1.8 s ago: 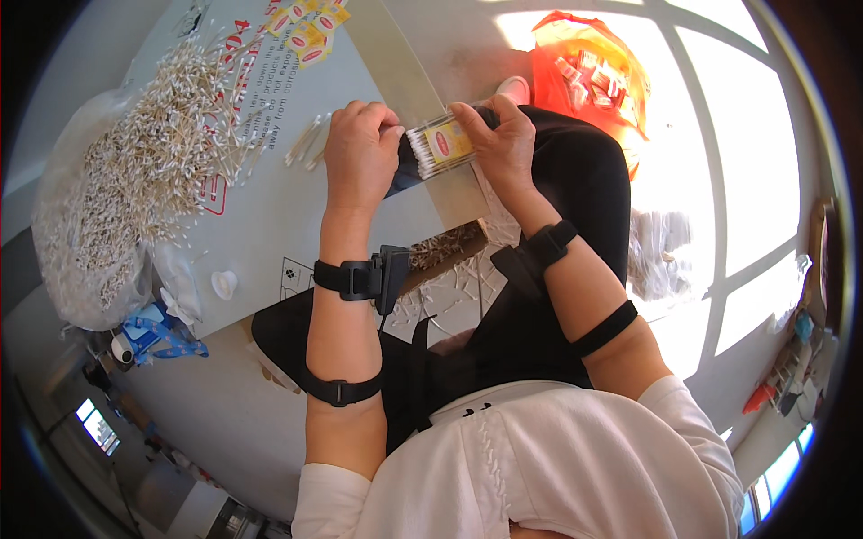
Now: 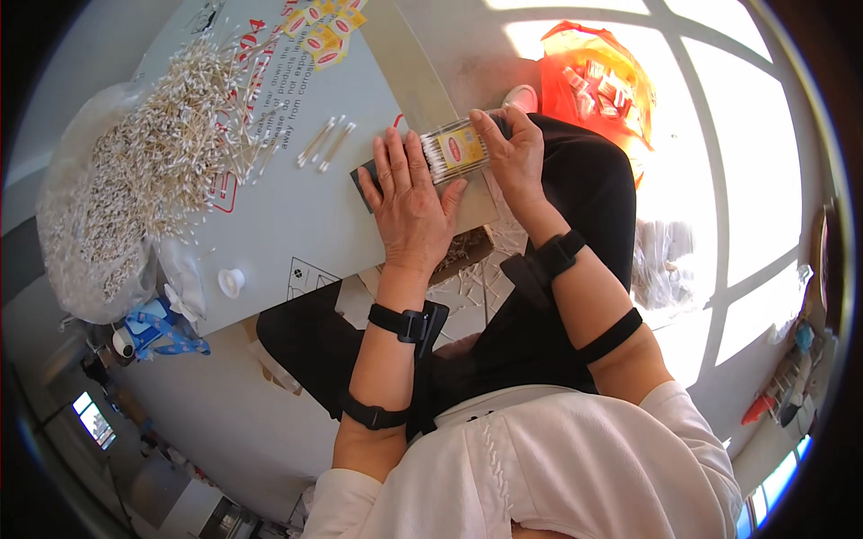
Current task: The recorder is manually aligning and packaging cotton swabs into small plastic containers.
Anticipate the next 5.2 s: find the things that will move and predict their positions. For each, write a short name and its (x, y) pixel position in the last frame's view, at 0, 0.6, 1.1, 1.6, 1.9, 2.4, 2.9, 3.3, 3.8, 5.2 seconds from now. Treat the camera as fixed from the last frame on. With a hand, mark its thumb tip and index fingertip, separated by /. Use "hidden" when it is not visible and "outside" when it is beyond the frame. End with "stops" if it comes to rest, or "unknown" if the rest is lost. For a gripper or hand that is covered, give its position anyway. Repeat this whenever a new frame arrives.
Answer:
row of cotton swabs: (326, 144) (326, 144) (341, 135) (362, 178) (361, 180) (355, 172) (354, 178) (362, 189) stops
right hand: (472, 115)/(482, 125) (489, 136)/(501, 123) (411, 181)/(417, 181) (412, 176)/(418, 176) (409, 181)/(417, 179) (406, 184)/(412, 181) (377, 148)/(375, 128) (373, 150)/(365, 132) (380, 156)/(372, 132) (385, 157)/(384, 142)

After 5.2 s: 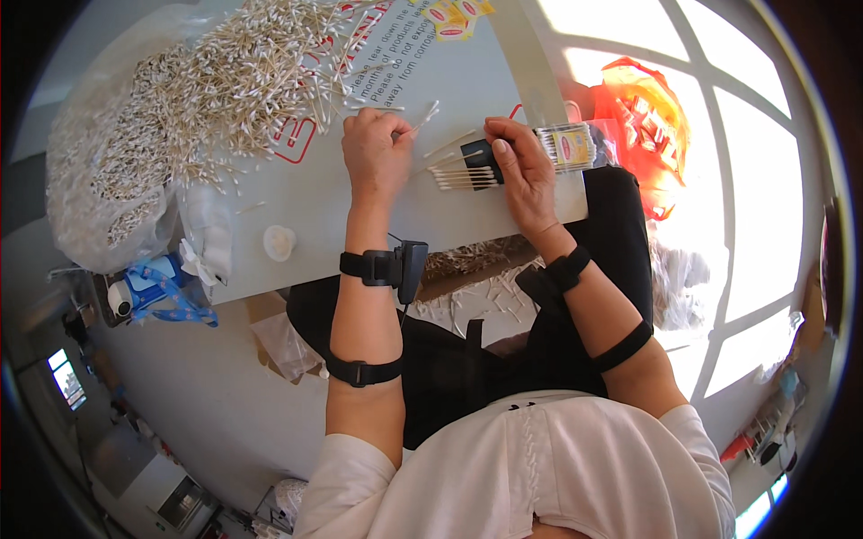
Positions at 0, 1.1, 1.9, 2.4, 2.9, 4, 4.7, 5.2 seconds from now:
left hand: (407, 137)/(404, 129) (423, 127)/(419, 126) (403, 170)/(402, 148) (398, 147)/(383, 121) (390, 127)/(372, 107) (396, 135)/(378, 128) (341, 125)/(334, 129) (393, 133)/(389, 116)
right hand: (494, 141)/(491, 127) (499, 140)/(492, 122) (476, 129)/(475, 126) (477, 135)/(468, 115) (492, 132)/(488, 114) (486, 135)/(486, 119) stops

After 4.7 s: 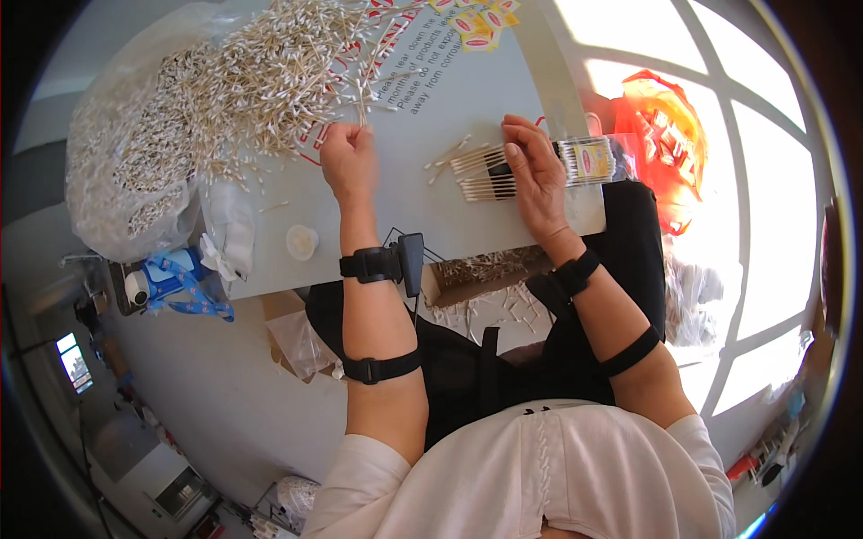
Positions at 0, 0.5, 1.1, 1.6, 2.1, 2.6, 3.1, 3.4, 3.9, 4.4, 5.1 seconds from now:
left hand: (367, 129)/(361, 133) (418, 139)/(415, 122) (433, 144)/(431, 136) (449, 149)/(449, 139) (441, 159)/(441, 153) (440, 147)/(438, 144) (446, 165)/(445, 154) (466, 175)/(466, 169) (444, 152)/(440, 136) (437, 140)/(434, 112) (494, 203)/(447, 155)

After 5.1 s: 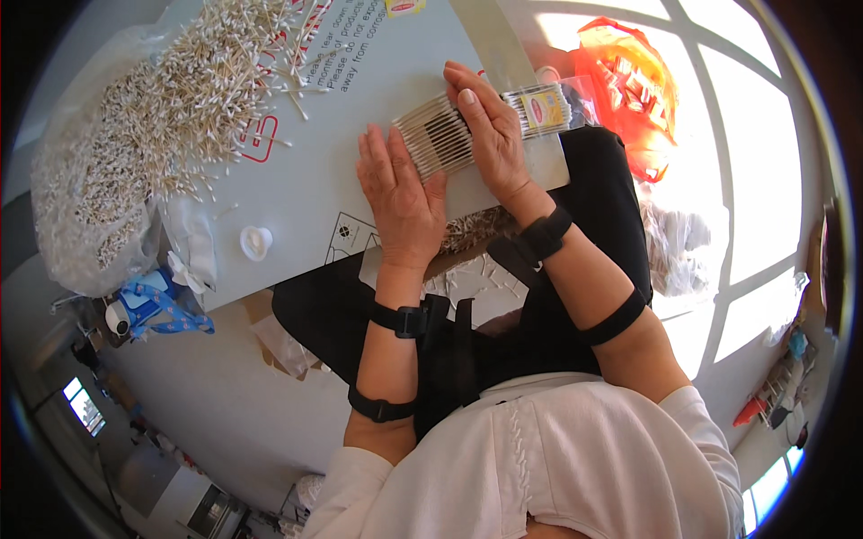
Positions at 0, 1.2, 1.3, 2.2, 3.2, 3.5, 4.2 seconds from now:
left hand: (444, 169)/(386, 126) (358, 131)/(351, 98) (367, 133)/(357, 100) (459, 178)/(423, 120) unknown
right hand: (463, 91)/(449, 71) (453, 98)/(449, 74) (450, 105)/(447, 78) (500, 123)/(489, 102) (482, 169)/(480, 158) (479, 164)/(477, 150) (474, 151)/(471, 138)

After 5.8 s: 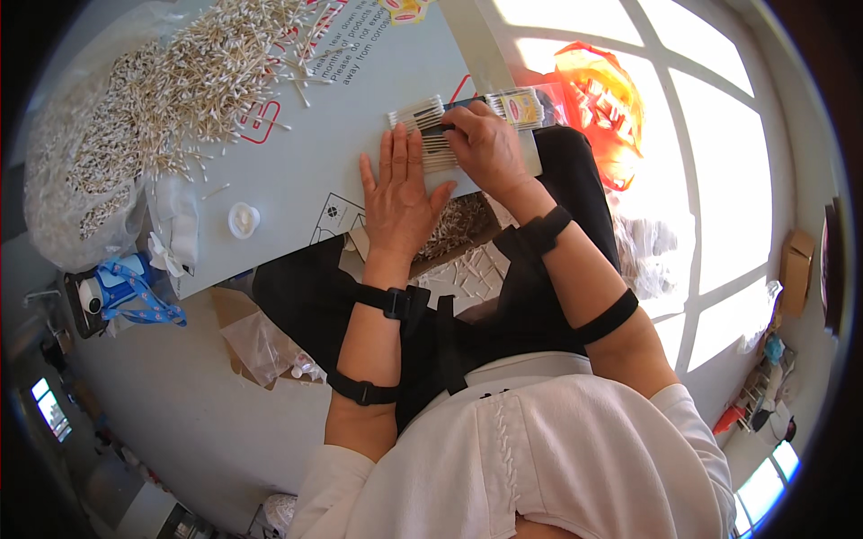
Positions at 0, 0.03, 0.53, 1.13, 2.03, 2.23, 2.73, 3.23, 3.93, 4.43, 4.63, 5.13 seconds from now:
clear swab packet with yellow label: (520, 108) (520, 108) (520, 108) (520, 108) (520, 108) (520, 108) (520, 108) (520, 108) (539, 101) hidden hidden hidden
row of cotton swabs: (429, 137) (429, 137) (430, 138) (431, 142) (437, 150) (432, 147) (435, 137) (449, 127) (456, 125) (476, 119) (484, 117) (488, 114)
right hand: (450, 133)/(446, 124) (450, 131)/(446, 122) (454, 126)/(451, 116) (447, 123)/(442, 115) (436, 84)/(432, 74) (467, 102)/(460, 90) (458, 106)/(450, 86) (483, 106)/(475, 77) (473, 143)/(460, 107) (497, 122)/(499, 82) unknown

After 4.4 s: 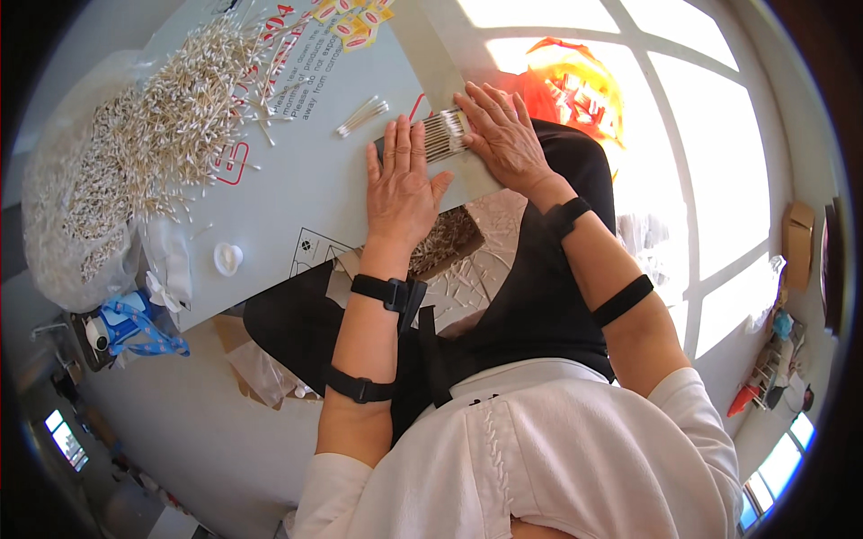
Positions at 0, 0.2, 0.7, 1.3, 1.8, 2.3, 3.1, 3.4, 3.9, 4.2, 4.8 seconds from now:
row of cotton swabs: (438, 137) (446, 134) (450, 131) (441, 133) (458, 125) hidden hidden hidden hidden hidden hidden
small bunch of cotton swabs: (361, 116) (361, 116) (361, 116) (361, 116) (361, 116) (363, 118) (361, 119) (364, 117) (383, 149) (381, 150) (383, 158)

